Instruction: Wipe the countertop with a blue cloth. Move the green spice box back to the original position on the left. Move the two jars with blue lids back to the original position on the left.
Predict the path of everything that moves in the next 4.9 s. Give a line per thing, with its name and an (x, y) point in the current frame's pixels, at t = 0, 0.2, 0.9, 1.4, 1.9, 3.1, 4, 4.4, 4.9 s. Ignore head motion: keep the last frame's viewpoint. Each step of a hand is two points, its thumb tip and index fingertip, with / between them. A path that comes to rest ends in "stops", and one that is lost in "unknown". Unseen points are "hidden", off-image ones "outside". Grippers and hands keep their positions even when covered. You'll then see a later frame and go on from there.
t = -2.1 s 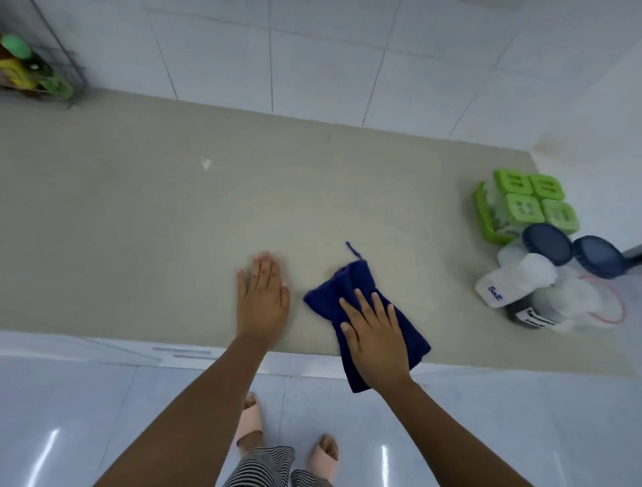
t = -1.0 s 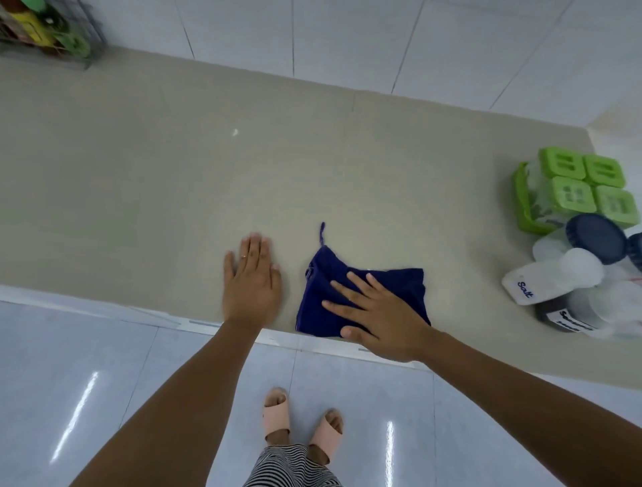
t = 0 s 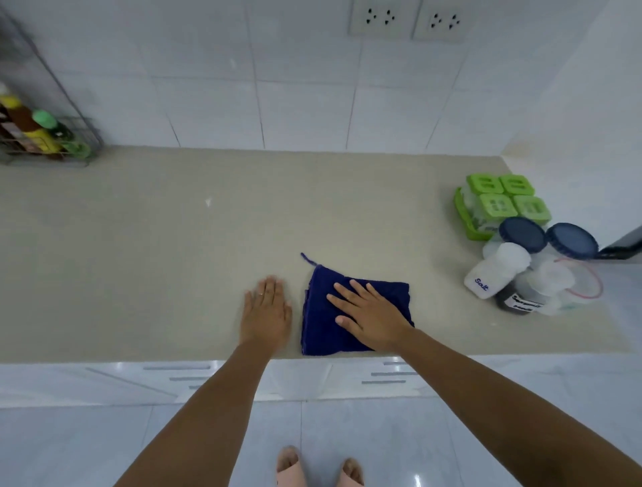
blue cloth: (353, 312) (338, 276) stops
green spice box: (500, 205) (500, 205) (500, 205) (500, 205) (487, 201) (277, 176) (255, 167) (248, 164) (248, 164)
left hand: (284, 301)/(276, 278) (301, 280)/(291, 260) (453, 194)/(437, 180) (485, 204)/(470, 212) (481, 196)/(471, 202) (249, 163)/(248, 174) (226, 152)/(224, 170) (268, 154)/(250, 131) (440, 189)/(428, 160)
right hand: (338, 316)/(330, 293) (365, 275)/(363, 249) (537, 182)/(549, 171) (527, 209)/(531, 226) (517, 198)/(520, 207) (288, 164)/(302, 176) (263, 150)/(274, 164) (319, 162)/(334, 135) (490, 187)/(506, 157)

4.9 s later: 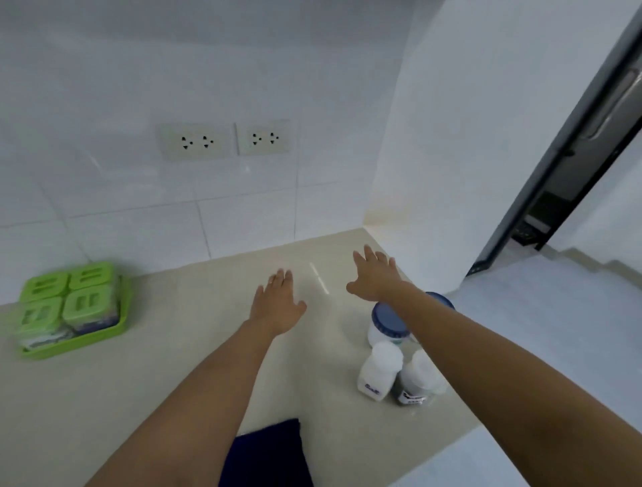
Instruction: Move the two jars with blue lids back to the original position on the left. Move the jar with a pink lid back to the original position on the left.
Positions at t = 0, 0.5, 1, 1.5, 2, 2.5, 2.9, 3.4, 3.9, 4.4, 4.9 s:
jar with blue lid: hidden (398, 323) (379, 316) (294, 310) (184, 321) (151, 299) (152, 282) (151, 273) (152, 270) (145, 273) (145, 273)
jar with blue lid: (438, 303) (428, 314) (426, 314) (369, 302) (250, 296) (192, 286) (186, 271) (182, 265) stops
left hand: (304, 297)/(286, 267) (412, 326)/(390, 291) (393, 324)/(370, 298) (310, 313)/(288, 289) (196, 325)/(176, 299) (156, 306)/(140, 276) (161, 281)/(148, 266) (158, 273)/(143, 259) (158, 269)/(136, 249) (184, 277)/(165, 257) (300, 357)/(284, 332)
right hand: (349, 283)/(356, 248) (423, 329)/(428, 293) (411, 319)/(434, 295) (359, 304)/(372, 290) (240, 306)/(253, 272) (186, 296)/(195, 266) (178, 279)/(186, 259) (174, 269)/(185, 250) (171, 267)/(184, 246) (208, 273)/(226, 239) (335, 305)/(358, 272)

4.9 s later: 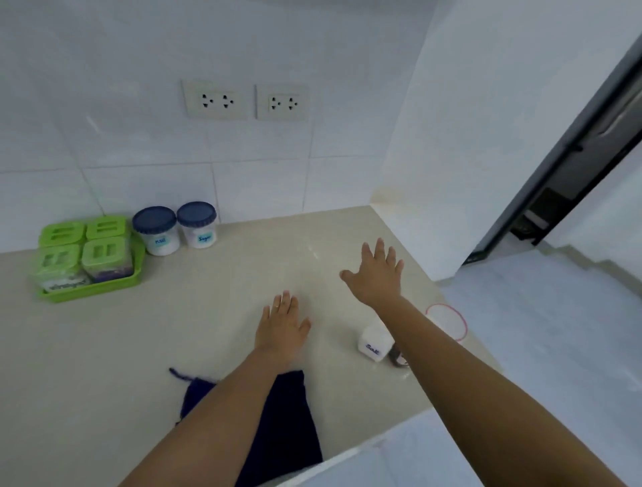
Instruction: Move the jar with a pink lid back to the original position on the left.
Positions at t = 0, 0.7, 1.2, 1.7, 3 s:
jar with pink lid: (443, 326) (446, 333) (439, 309) (325, 253) (229, 217)
left hand: (307, 316)/(292, 294) (353, 375)/(332, 345) (332, 349)/(312, 324) (251, 295)/(234, 277) (213, 277)/(197, 260)
right hand: (344, 269)/(367, 241) (426, 312)/(451, 299) (419, 289)/(444, 288) (310, 235)/(335, 235) (216, 202)/(245, 205)

